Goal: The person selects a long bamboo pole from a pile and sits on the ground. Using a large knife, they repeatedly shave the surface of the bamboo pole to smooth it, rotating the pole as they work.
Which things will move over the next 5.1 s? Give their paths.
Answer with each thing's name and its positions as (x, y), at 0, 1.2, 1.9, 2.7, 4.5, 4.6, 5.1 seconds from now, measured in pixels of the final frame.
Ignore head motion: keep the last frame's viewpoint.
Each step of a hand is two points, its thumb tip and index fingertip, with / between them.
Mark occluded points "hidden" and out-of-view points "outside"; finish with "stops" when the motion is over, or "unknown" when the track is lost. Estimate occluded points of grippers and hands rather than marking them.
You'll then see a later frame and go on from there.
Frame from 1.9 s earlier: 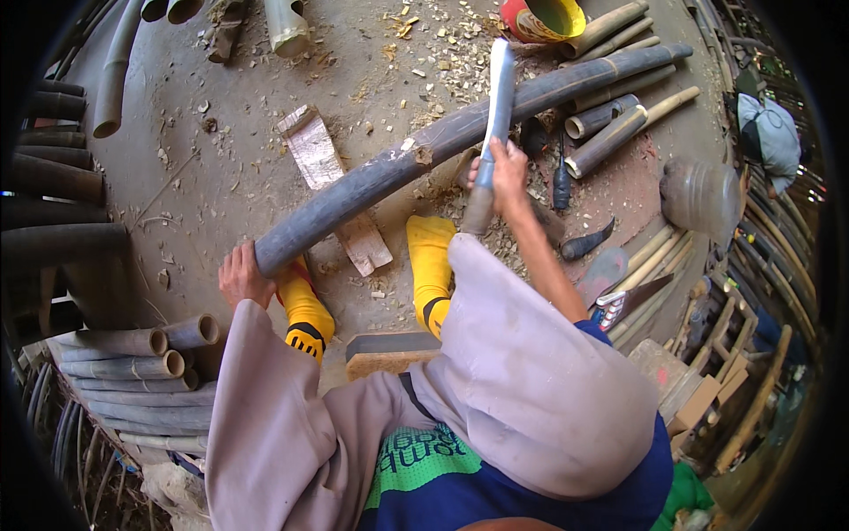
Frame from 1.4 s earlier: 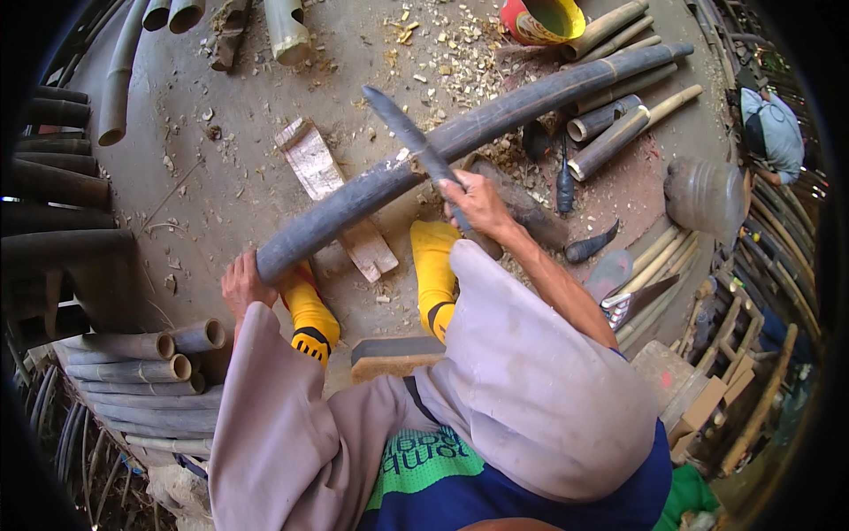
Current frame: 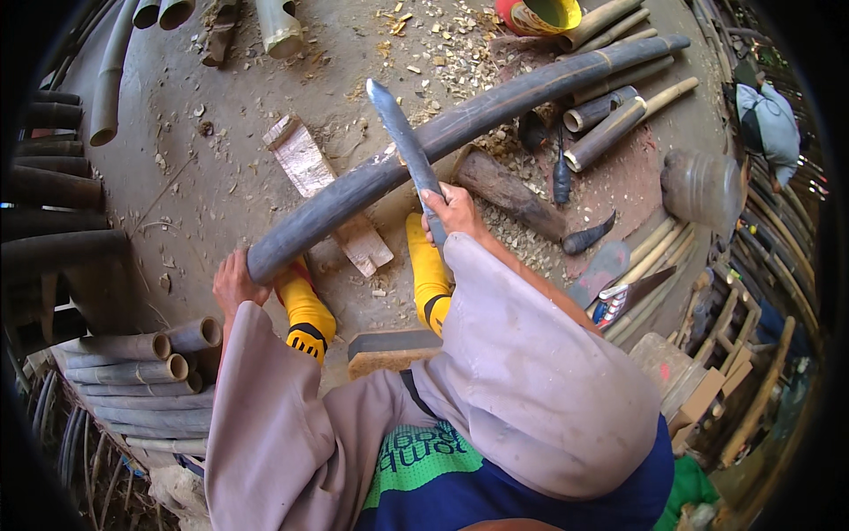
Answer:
large knife: (414, 157) (425, 144) (420, 147) (429, 141) (394, 162) (453, 140) (395, 167)
left hand: (264, 275)/(248, 251) (265, 277)/(250, 253) (258, 281)/(247, 256) (257, 285)/(246, 256) (251, 290)/(241, 265) stops
right hand: (422, 191)/(423, 207) (446, 170)/(440, 182) (442, 177)/(440, 188) (438, 177)/(433, 185) (416, 195)/(419, 207) (434, 176)/(430, 188) (416, 195)/(415, 206)

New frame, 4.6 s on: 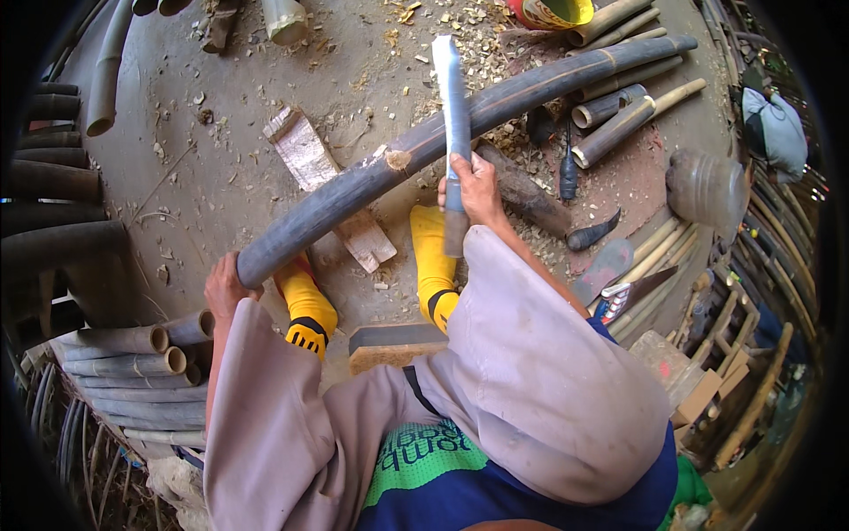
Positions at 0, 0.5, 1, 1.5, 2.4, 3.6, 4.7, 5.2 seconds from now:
large knife: (456, 133) (397, 159) (450, 139) (380, 176) (383, 172) (361, 195) (368, 191) (353, 204)
right hand: (437, 169)/(432, 182) (419, 189)/(418, 200) (437, 170)/(432, 185) (409, 237)/(409, 189) (405, 241)/(400, 197) (402, 253)/(391, 210) (403, 257)/(395, 213) (395, 259)/(385, 216)

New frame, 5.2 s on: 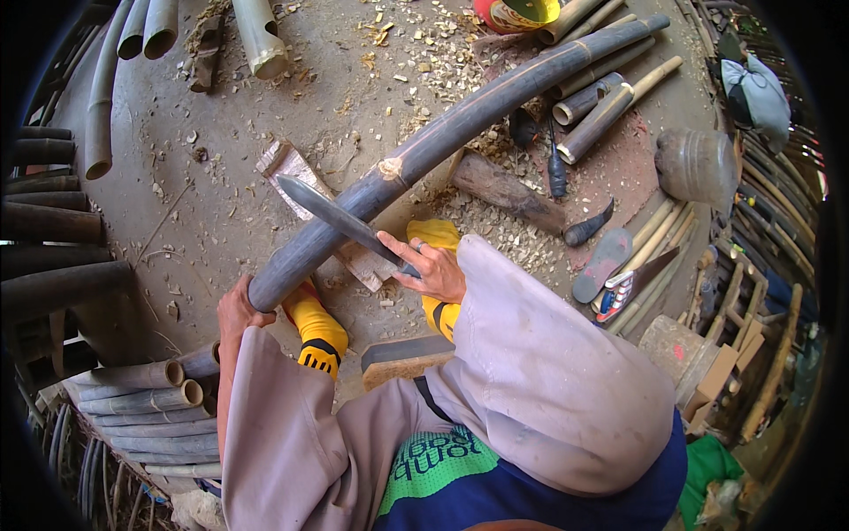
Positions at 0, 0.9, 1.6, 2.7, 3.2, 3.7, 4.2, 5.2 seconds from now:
long dark bamboo pole: (431, 142) (431, 148) (433, 147) (434, 142) (442, 137) (441, 135) (448, 116) (452, 130)
large knife: (352, 226) (384, 176) (383, 174) (393, 154) (373, 207) (441, 129) (381, 185) (445, 124)
left hand: (270, 317)/(255, 286) (268, 308)/(253, 281) (272, 307)/(255, 281) (274, 303)/(255, 273) (278, 302)/(258, 276) (276, 308)/(261, 280) (281, 302)/(253, 275) (278, 313)/(265, 278)
right hand: (398, 274)/(383, 234) (413, 243)/(410, 197) (408, 244)/(410, 193) (419, 221)/(425, 174) (421, 246)/(420, 199) (432, 206)/(445, 163) (427, 231)/(430, 186) (436, 212)/(439, 169)

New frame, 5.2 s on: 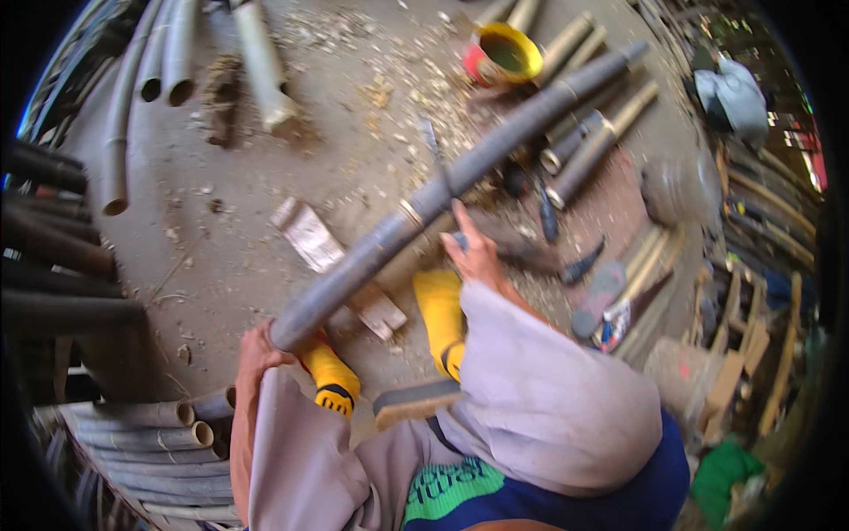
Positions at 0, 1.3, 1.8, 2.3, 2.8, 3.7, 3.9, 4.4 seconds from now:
long dark bamboo pole: (451, 183) (441, 188) (444, 190) (438, 196) (440, 189) (446, 187) stops
large knife: (444, 179) (446, 189) (411, 229) (433, 220) (440, 198) (445, 190) (401, 243) (452, 180)
left hand: (291, 360)/(277, 327) (295, 353)/(276, 323) (292, 355)/(280, 322) (292, 355)/(284, 324) (291, 355)/(288, 324) (297, 350)/(283, 322) stops
right hand: (440, 262)/(441, 221) (449, 246)/(461, 210) (440, 283)/(441, 245) (444, 248)/(450, 210) (446, 258)/(451, 216) (469, 246)/(467, 207) (454, 277)/(448, 235) (453, 240)/(462, 201)

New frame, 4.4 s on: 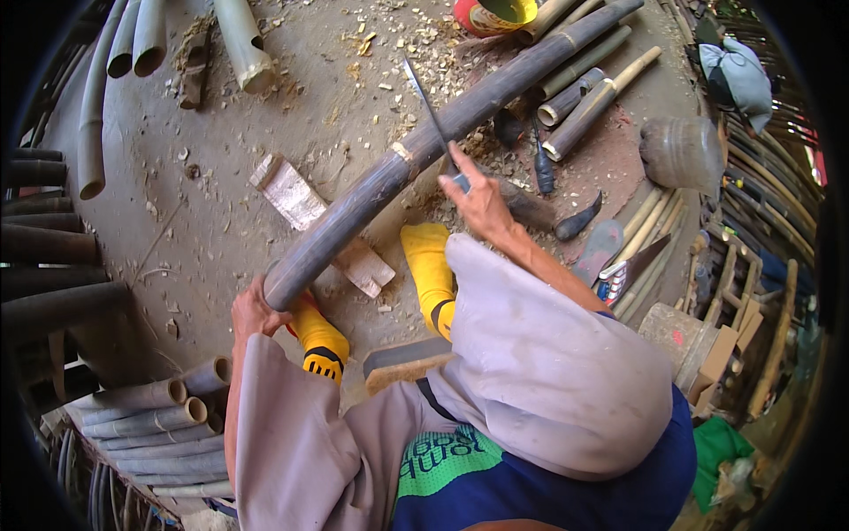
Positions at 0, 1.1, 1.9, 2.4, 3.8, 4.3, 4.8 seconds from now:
long dark bamboo pole: (432, 137) (426, 138) (440, 117) (449, 117) (329, 168) (302, 188) (329, 231)
large knife: (436, 126) (370, 220) (584, 140) (586, 152) (585, 167) stops
left hand: (288, 318)/(270, 283) (279, 320)/(274, 287) (275, 320)/(279, 284) (286, 330)/(264, 300) (242, 317)/(222, 244) (163, 410)/(132, 346) (137, 421)/(98, 310)
right hand: (441, 193)/(449, 152) (427, 248)/(418, 202) (553, 168)/(580, 158) (563, 176)/(592, 162) (348, 188)/(327, 182) (487, 64)/(458, 65) (594, 156)/(508, 97)

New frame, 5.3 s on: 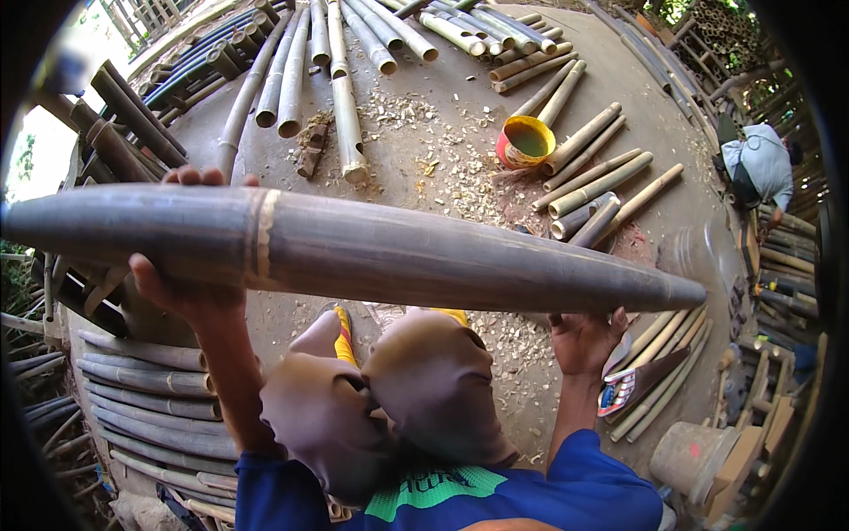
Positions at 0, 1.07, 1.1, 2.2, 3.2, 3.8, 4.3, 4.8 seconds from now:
long dark bamboo pole: (391, 252) (412, 192) (412, 193) (426, 202) (412, 205) hidden hidden (406, 162)
pale flat wooden block: (385, 316) (385, 316) (385, 316) (305, 261) (259, 291) stops
pale green bamboo pole with holes: (341, 80) (341, 80) (341, 80) (341, 80) (341, 80) (353, 90) (357, 103) (373, 135)
left hand: (127, 267)/(172, 173) (412, 169)/(410, 175) (414, 170)/(408, 174) (294, 244)/(289, 241) (315, 199)/(304, 197) (358, 144)/(360, 156) (389, 210)/(387, 219) (413, 272)/(411, 281)
right hand: (625, 311)/(601, 274) (488, 392)/(510, 350) (485, 391)/(506, 350) (441, 273)/(465, 255) (462, 395)/(488, 368) unknown

